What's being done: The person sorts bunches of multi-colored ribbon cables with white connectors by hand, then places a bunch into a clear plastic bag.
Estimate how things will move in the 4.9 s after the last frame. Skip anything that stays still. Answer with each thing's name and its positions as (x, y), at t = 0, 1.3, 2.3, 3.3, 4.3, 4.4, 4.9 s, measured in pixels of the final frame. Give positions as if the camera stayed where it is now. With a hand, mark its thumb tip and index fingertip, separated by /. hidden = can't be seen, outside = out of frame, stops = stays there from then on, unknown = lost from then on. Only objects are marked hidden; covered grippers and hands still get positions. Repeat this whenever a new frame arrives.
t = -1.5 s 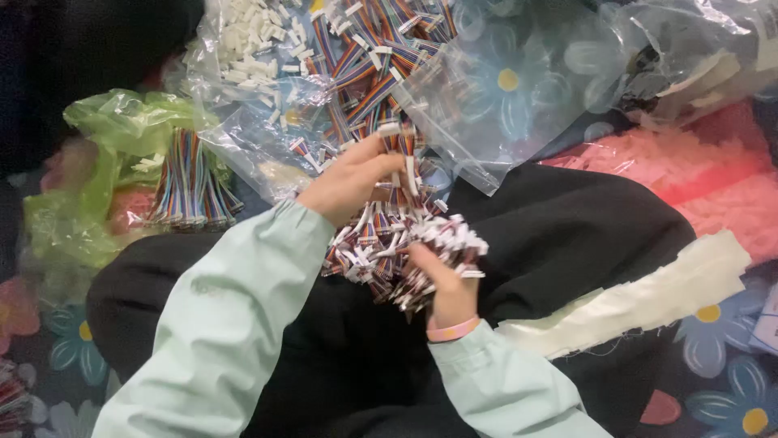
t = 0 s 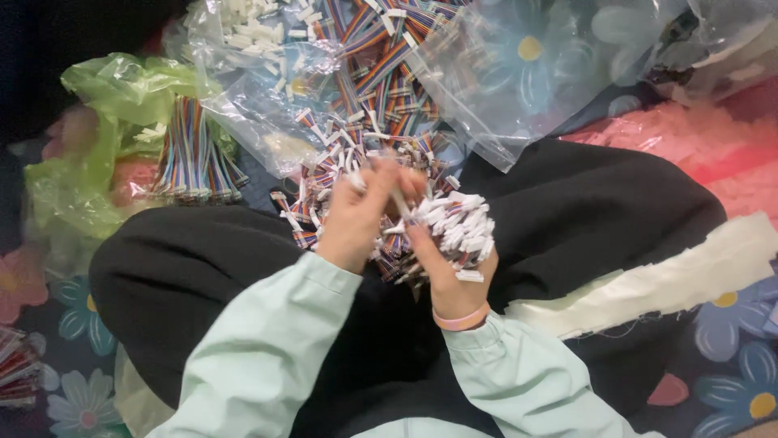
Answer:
large bunch of ribbon cables with white connectors: (455, 234) (362, 301) (363, 292) (361, 290) (430, 231) (426, 228) (419, 234)
small bunch of ribbon cables with white connectors: hidden (351, 133) (363, 163) (399, 186) (361, 208) (365, 206) (364, 109)
left hand: (388, 160)/(411, 194) (362, 150)/(354, 147) (368, 173)/(369, 168) (404, 196)/(408, 188) (388, 225)/(380, 241) (394, 234)/(384, 243) (374, 145)/(386, 117)
right hand: (406, 232)/(431, 219) (350, 330)/(337, 296) (353, 323)/(346, 290) (349, 323)/(346, 287) (405, 240)/(408, 215) (397, 246)/(408, 211) (391, 241)/(395, 236)

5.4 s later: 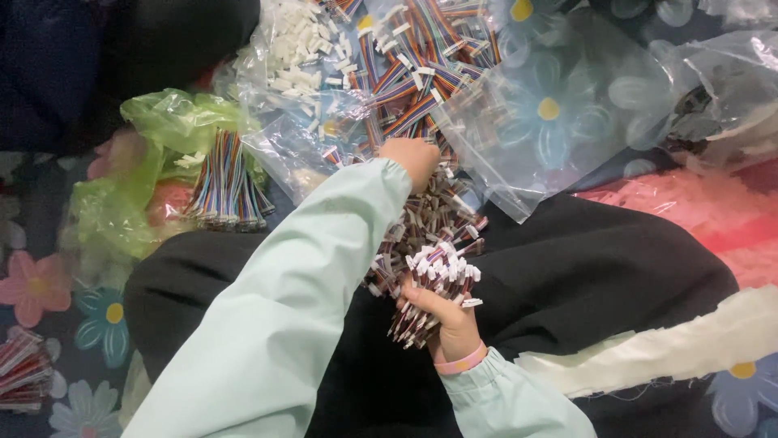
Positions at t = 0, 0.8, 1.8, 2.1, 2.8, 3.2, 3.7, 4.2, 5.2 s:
large bunch of ribbon cables with white connectors: (435, 287) (430, 289) (422, 286) stops
small bunch of ribbon cables with white connectors: hidden hidden (344, 166) (333, 135) (332, 131) (365, 169) (353, 152) (345, 141) (349, 121)
left hand: (410, 174)/(418, 171) (464, 199)/(461, 201) (318, 163)/(339, 155) (325, 150)/(337, 144) (333, 152)/(329, 147) (342, 179)/(351, 173) (350, 173)/(341, 175) (349, 161)/(333, 149) (363, 142)/(356, 143)
right hand: (411, 297)/(410, 278) (413, 300)/(407, 274) (402, 294)/(392, 298) (399, 294)/(390, 286) stops

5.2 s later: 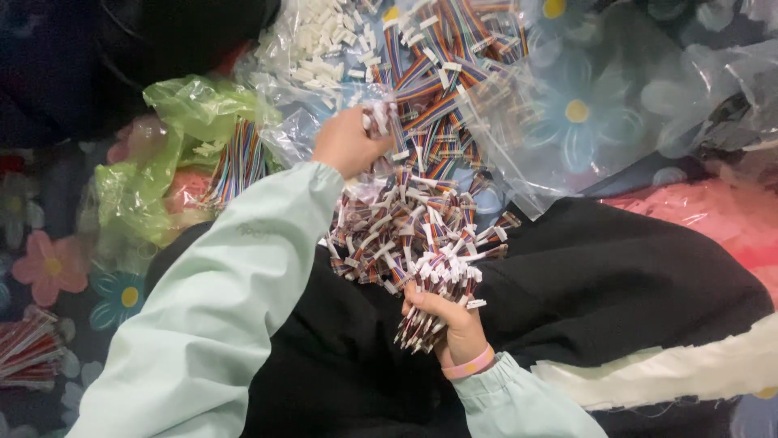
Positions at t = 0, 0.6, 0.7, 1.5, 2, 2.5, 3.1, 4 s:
large bunch of ribbon cables with white connectors: (439, 293) (442, 293) (442, 293) (440, 289) (438, 290) (439, 289) (448, 281) (474, 268)
small bunch of ribbon cables with white connectors: (377, 120) (421, 171) (415, 157) (368, 79) (316, 52) (315, 84) (225, 39) (429, 249)
clear plastic bag of white connectors: (312, 83) (312, 83) (312, 83) (313, 67) (338, 81) (317, 68) (317, 97) (317, 97)
left hand: (389, 142)/(382, 142) (398, 159)/(406, 160) (385, 155)/(396, 151) (393, 99)/(389, 85) (346, 59)/(338, 40) (336, 65)/(342, 79) (265, 39)/(226, 24) (484, 267)/(446, 213)
right hand: (416, 302)/(410, 287) (421, 298)/(414, 287) (420, 299)/(414, 286) (418, 294)/(409, 286) (417, 295)/(408, 287) (418, 293)/(407, 282) (433, 280)/(418, 274) (434, 288)/(447, 255)

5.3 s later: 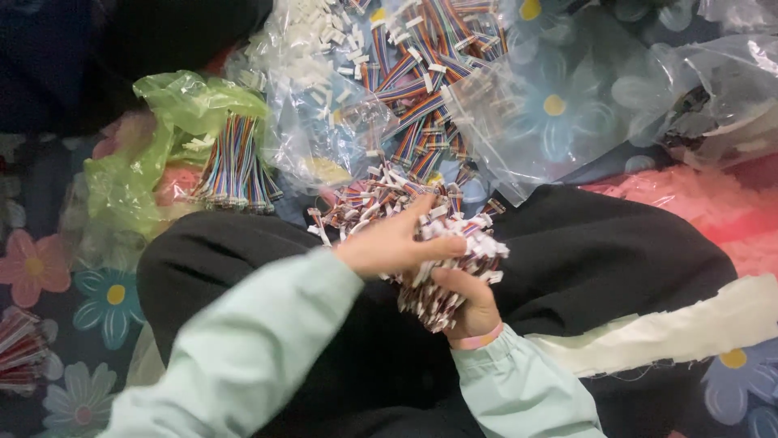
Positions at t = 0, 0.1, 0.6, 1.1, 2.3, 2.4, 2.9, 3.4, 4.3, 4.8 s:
small bunch of ribbon cables with white connectors: hidden hidden hidden hidden hidden hidden (393, 146) (386, 160) (395, 141) (413, 161)
left hand: (464, 240)/(427, 199) (439, 209)/(428, 183) (360, 190)/(358, 192) (392, 192)/(386, 193) (390, 185)/(388, 178) (383, 177)/(393, 175) (402, 162)/(403, 166) (406, 175)/(370, 177) (396, 165)/(385, 161) (412, 196)/(404, 190)
right hand: (438, 280)/(428, 243) (450, 266)/(428, 250) (458, 261)/(435, 259) (465, 253)/(439, 250) (462, 257)/(435, 252) (461, 255)/(434, 250) (461, 257)/(430, 250) (451, 257)/(431, 244) (456, 255)/(426, 245) (463, 257)/(434, 250)

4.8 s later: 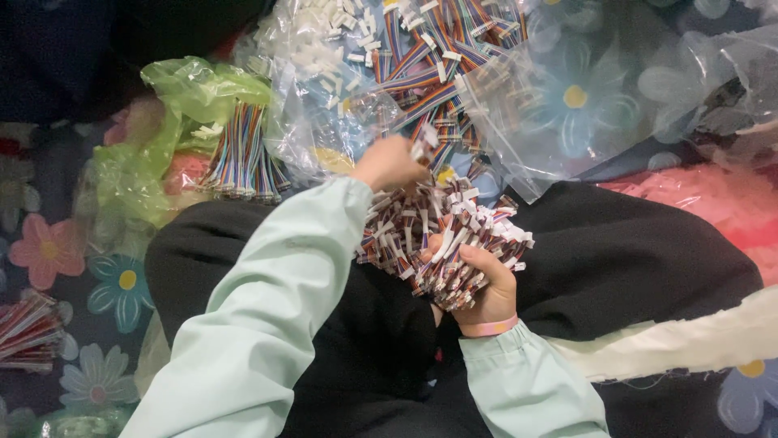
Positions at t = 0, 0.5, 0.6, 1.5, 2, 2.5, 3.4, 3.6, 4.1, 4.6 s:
large bunch of ribbon cables with white connectors: (472, 252) (507, 236) (511, 233) (508, 233) stops
small bunch of ribbon cables with white connectors: (424, 144) (425, 147) (433, 152) (422, 154) (426, 143) (434, 154) (420, 173) (423, 161) (428, 177) (421, 197)
left hand: (421, 180)/(414, 174) (421, 171)/(413, 174) (439, 176)/(419, 181) (434, 169)/(435, 179) (439, 162)/(432, 167) (446, 188)/(428, 185) (394, 179)/(404, 175) (401, 171)/(404, 168) (406, 178)/(407, 173) (390, 204)/(402, 201)
right hand: (472, 244)/(441, 235) (512, 225)/(479, 210) (511, 225)/(484, 209) (505, 228)/(476, 212) (502, 231)/(483, 209) (500, 232)/(489, 206) (504, 230)/(476, 219) (501, 234)/(482, 216) stops

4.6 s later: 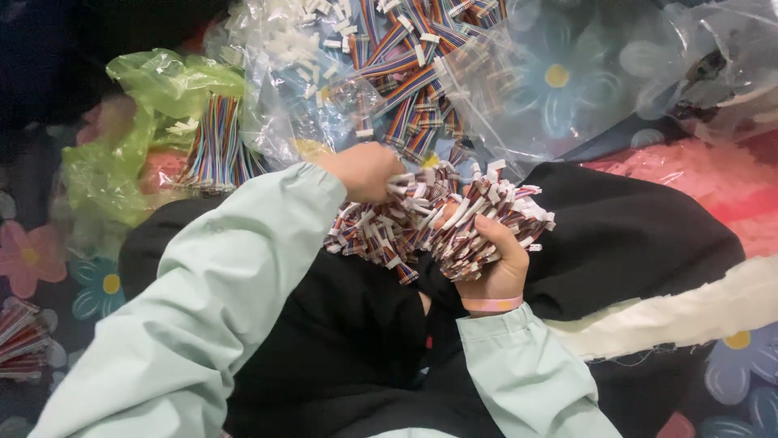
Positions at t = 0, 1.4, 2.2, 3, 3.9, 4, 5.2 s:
large bunch of ribbon cables with white connectors: (489, 223) (483, 216) (478, 216) (476, 211) (485, 217) (486, 215) (487, 206)
small bunch of ribbon cables with white connectors: (406, 186) (367, 181) (365, 140) (384, 161) (359, 143) (362, 145) (432, 173)
left hand: (375, 194)/(387, 190) (351, 197)/(367, 190) (355, 169)/(356, 156) (359, 175)/(358, 169) (349, 189)/(344, 176) (361, 197)/(362, 185) (460, 213)/(461, 179)
right hand: (483, 213)/(464, 198) (479, 206)/(459, 193) (475, 208)/(451, 198) (470, 207)/(454, 191) (480, 211)/(456, 197) (479, 213)/(457, 197) (455, 237)/(463, 203)

